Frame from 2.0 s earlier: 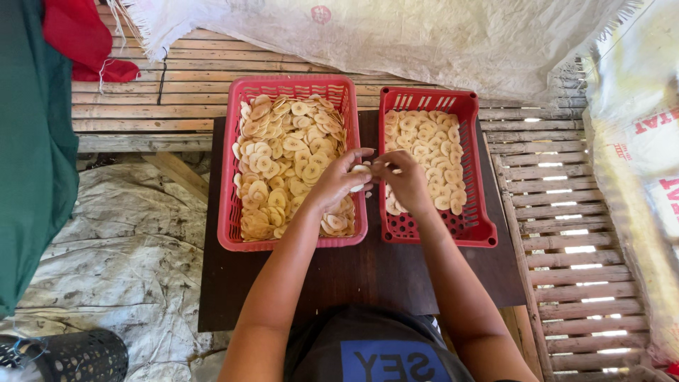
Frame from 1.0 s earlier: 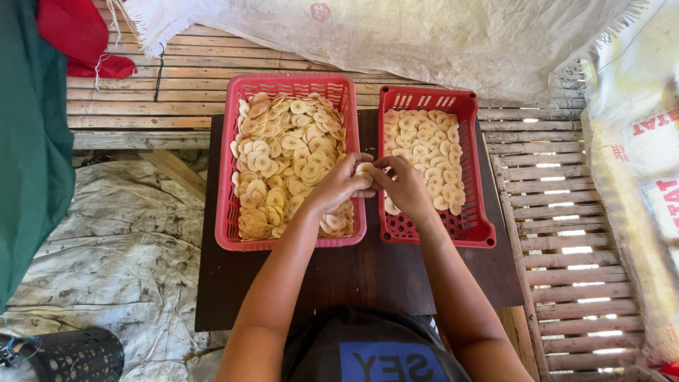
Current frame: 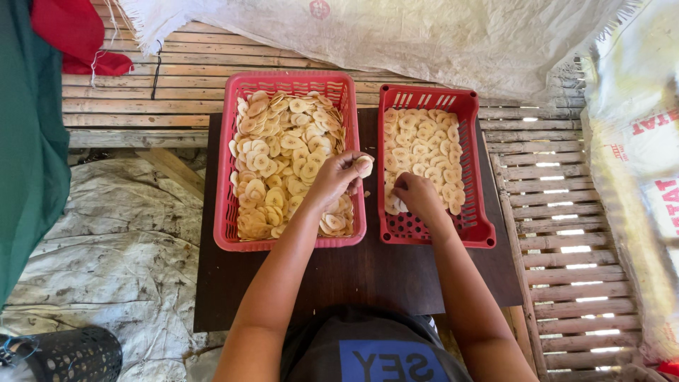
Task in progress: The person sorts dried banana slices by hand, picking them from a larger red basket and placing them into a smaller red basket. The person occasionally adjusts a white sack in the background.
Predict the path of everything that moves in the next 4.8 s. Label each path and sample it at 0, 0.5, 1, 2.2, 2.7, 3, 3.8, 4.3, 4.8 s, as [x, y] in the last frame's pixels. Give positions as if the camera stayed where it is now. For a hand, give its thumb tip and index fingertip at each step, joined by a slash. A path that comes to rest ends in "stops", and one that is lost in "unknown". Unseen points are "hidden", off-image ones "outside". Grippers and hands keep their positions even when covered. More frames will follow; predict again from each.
small red plastic basket: [432, 164] [432, 164] [432, 164] [432, 164] [432, 164] [432, 164] [432, 164] [421, 162] [418, 160]
left hand: [366, 164]/[370, 165] [367, 170]/[374, 163] [360, 165]/[364, 159] [342, 145]/[361, 140] [347, 145]/[360, 146] [352, 157]/[353, 151] [339, 155]/[339, 142] [341, 168]/[346, 157] [345, 146]/[346, 138]
right hand: [395, 188]/[398, 184] [393, 164]/[389, 162] [396, 172]/[398, 171] [369, 177]/[369, 162] [408, 167]/[408, 166] [407, 194]/[411, 191] [388, 185]/[389, 182] [367, 194]/[374, 163] [371, 182]/[375, 165]

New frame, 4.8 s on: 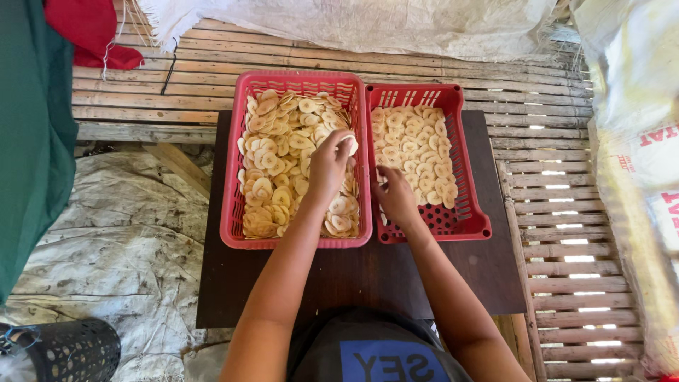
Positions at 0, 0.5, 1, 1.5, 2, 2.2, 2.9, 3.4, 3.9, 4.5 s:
small red plastic basket: [423, 162] [424, 162] [424, 162] [424, 162] [424, 162] [424, 162] [424, 162] [424, 162] [430, 164] [441, 167]
small stack of banana slices: [349, 145] [373, 160] [381, 157] [375, 165] [383, 169] [378, 176] [380, 171] [360, 156] [366, 160] [370, 160]
left hand: [351, 146]/[352, 138] [374, 170]/[381, 158] [378, 165]/[381, 164] [369, 164]/[373, 163] [383, 178]/[384, 174] [383, 179]/[386, 173] [376, 181]/[386, 162] [360, 159]/[367, 147] [363, 161]/[372, 148] [368, 165]/[375, 147]
right hand: [375, 182]/[380, 165] [379, 164]/[380, 154] [387, 159]/[386, 155] [384, 159]/[383, 153] [388, 169]/[386, 168] [416, 170]/[414, 169] [419, 177]/[419, 168] [384, 163]/[380, 157] [373, 180]/[374, 171] [383, 175]/[380, 163]

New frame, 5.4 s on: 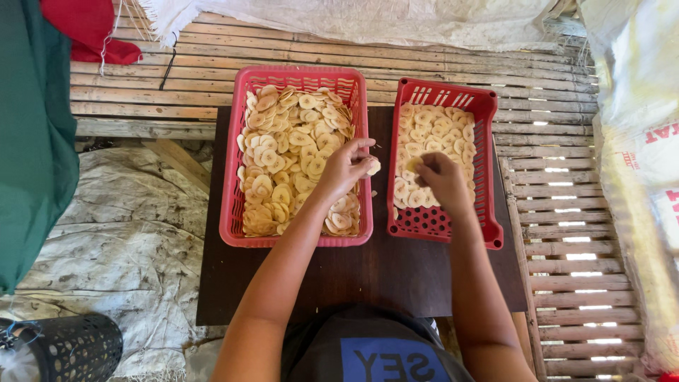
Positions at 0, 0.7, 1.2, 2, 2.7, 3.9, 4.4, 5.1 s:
small stack of banana slices: [372, 167] [396, 175] hidden hidden hidden hidden hidden hidden
handful of banana slices: hidden hidden hidden hidden hidden [338, 159] [297, 166] [391, 165]
left hand: [372, 161]/[375, 144] [391, 179]/[394, 174] [384, 174]/[387, 168] [406, 243]/[399, 232] [407, 243]/[400, 233] [329, 171]/[324, 167] [294, 163]/[282, 159] [401, 160]/[397, 165]
right hand: [418, 165]/[418, 159] [404, 184]/[406, 172] [408, 199]/[407, 197] [469, 171]/[477, 160] [473, 176]/[472, 162] [419, 168]/[423, 155] [420, 169]/[421, 160] [407, 157]/[403, 154]

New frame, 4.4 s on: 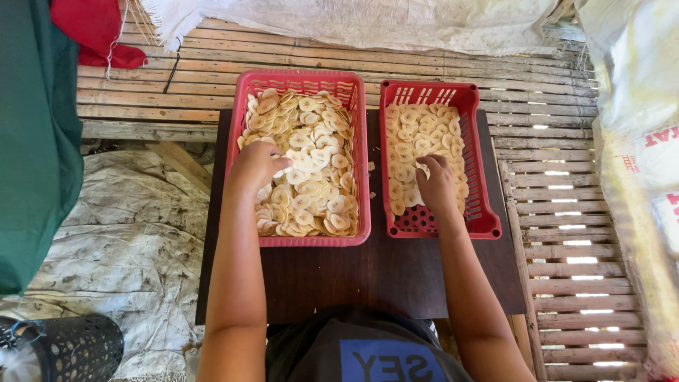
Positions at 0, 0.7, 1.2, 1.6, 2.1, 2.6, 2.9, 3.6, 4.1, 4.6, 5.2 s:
handful of banana slices: [296, 166] [389, 165] [378, 163] [378, 168] [389, 161] [393, 166] [396, 165] [393, 165] [401, 168] stops
left hand: [293, 163]/[281, 159] [399, 160]/[395, 164] [376, 144]/[386, 158] [376, 143]/[390, 148] [390, 165]/[395, 153] [386, 165]/[390, 143] [388, 162]/[390, 152] [390, 159]/[393, 154] [394, 166]/[395, 166] [391, 160]/[394, 164] [391, 159]/[395, 161]
right hand: [419, 169]/[419, 160] [405, 156]/[402, 154] [410, 194]/[412, 188] [377, 175]/[387, 153] [417, 158]/[417, 154] [419, 175]/[423, 171] [409, 164]/[403, 165] [448, 200]/[452, 198] [410, 169]/[414, 167] [417, 173]/[417, 169] [419, 166]/[420, 165]

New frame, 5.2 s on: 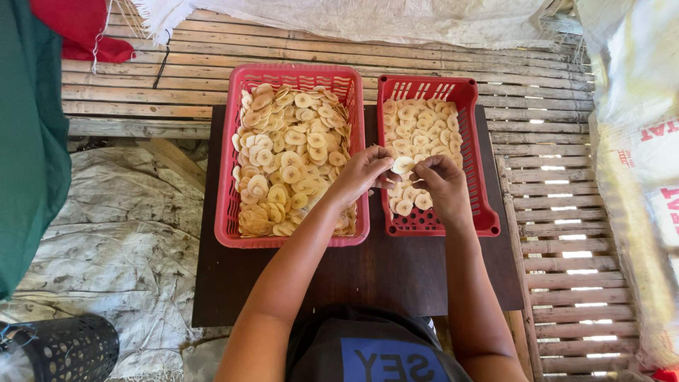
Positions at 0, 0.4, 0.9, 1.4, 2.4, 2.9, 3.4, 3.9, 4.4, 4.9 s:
handful of banana slices: [401, 164] [397, 167] [399, 163] [398, 167] [405, 178] [407, 219] [401, 221] stops
handful of banana slices: hidden hidden hidden hidden hidden hidden [326, 143] [322, 133] [387, 167] [384, 164]
left hand: [391, 158]/[394, 161] [388, 157]/[392, 161] [389, 157]/[391, 159] [392, 161]/[394, 165] [399, 171]/[397, 173] [360, 139]/[362, 140] [328, 158]/[319, 125] [324, 137]/[325, 134] [396, 160]/[396, 163] [384, 166]/[399, 155]
right hand: [419, 165]/[419, 165] [404, 174]/[411, 171] [405, 169]/[408, 157] [412, 169]/[406, 154] [414, 175]/[411, 171] [412, 213]/[409, 211] [404, 207]/[403, 203] [408, 185]/[406, 183] [402, 167]/[405, 167] [423, 201]/[427, 198]

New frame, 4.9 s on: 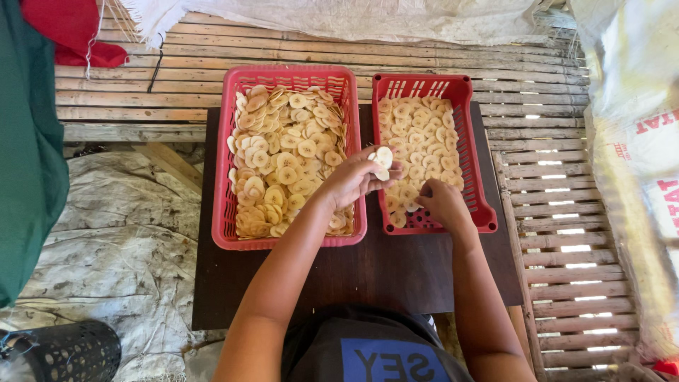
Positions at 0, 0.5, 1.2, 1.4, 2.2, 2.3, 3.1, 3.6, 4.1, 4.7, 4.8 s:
handful of banana slices: [381, 162] [384, 160] [379, 156] [379, 158] [378, 162] [379, 161] [379, 156] [389, 160] [394, 167] [401, 177] [406, 180]
left hand: [381, 164]/[395, 153] [380, 154]/[396, 149] [380, 155]/[385, 149] [381, 159]/[386, 152] [382, 166]/[388, 158] [381, 167]/[388, 156] [380, 157]/[388, 152] [383, 164]/[388, 154] [385, 164]/[389, 159] [394, 175]/[397, 170] [398, 179]/[401, 173]
right hand: [420, 199]/[424, 196] [383, 174]/[391, 166] [419, 208]/[416, 208] [419, 208]/[418, 207] [428, 204]/[428, 206] [430, 203]/[432, 203] [426, 200]/[421, 197] [410, 172]/[408, 168] [428, 173]/[426, 173] [421, 183]/[423, 178] [415, 182]/[414, 175]

